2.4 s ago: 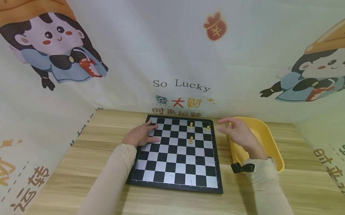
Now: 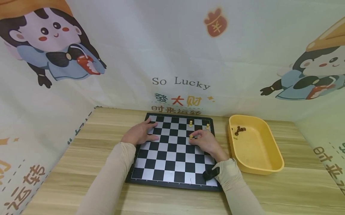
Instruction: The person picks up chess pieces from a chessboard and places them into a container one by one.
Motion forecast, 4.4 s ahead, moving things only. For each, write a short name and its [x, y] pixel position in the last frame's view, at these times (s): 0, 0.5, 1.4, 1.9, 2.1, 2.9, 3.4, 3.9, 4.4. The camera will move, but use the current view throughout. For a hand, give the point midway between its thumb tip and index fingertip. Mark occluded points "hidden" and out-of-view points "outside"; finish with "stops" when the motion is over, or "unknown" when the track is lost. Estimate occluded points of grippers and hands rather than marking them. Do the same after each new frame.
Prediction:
yellow chess piece: [191, 137] [191, 137] [191, 136] [193, 135] [195, 133] [210, 125] [224, 123] [236, 123] [243, 126]
right hand: [184, 137] [185, 138] [185, 137] [186, 135] [188, 134] [202, 126] [214, 125] [224, 125] [232, 125]

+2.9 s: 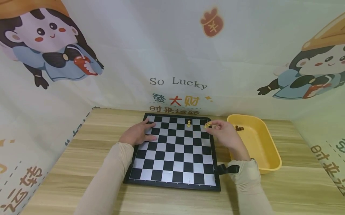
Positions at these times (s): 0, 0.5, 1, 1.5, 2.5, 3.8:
yellow chess piece: [208, 124] [221, 122] [233, 123] [241, 125] [248, 130] [246, 134]
right hand: [200, 126] [211, 124] [222, 124] [230, 125] [235, 130] [235, 134]

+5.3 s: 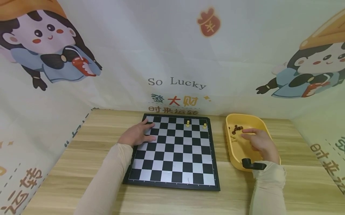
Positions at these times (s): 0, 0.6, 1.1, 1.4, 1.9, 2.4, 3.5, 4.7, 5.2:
right hand: [232, 130] [226, 126] [215, 125] [210, 124] [201, 123] [198, 124] stops

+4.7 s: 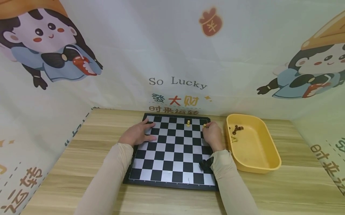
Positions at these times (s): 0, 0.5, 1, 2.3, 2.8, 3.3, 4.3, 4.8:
yellow chess piece: [205, 125] [204, 126] [201, 121] [223, 119] [240, 119] [251, 124] [247, 131] [243, 135]
right hand: [199, 126] [197, 126] [194, 122] [213, 120] [229, 119] [238, 123] [235, 131] [232, 135]

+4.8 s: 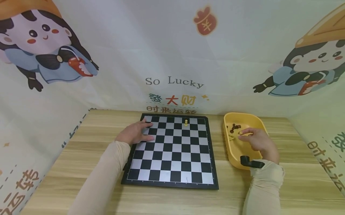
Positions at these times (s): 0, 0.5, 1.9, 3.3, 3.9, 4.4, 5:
yellow chess piece: [240, 133] [239, 136] hidden hidden [233, 138] stops
right hand: [230, 133] [229, 137] [224, 129] [194, 123] [185, 122] [182, 119] [180, 120]

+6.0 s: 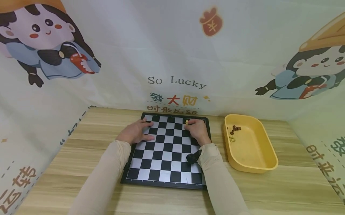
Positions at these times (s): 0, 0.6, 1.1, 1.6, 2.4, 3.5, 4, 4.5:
yellow chess piece: [187, 122] [187, 122] [186, 121] [187, 121] [193, 122] [206, 119] [218, 118] [230, 120]
right hand: [181, 124] [181, 124] [180, 124] [180, 124] [186, 124] [199, 121] [208, 121] [218, 122]

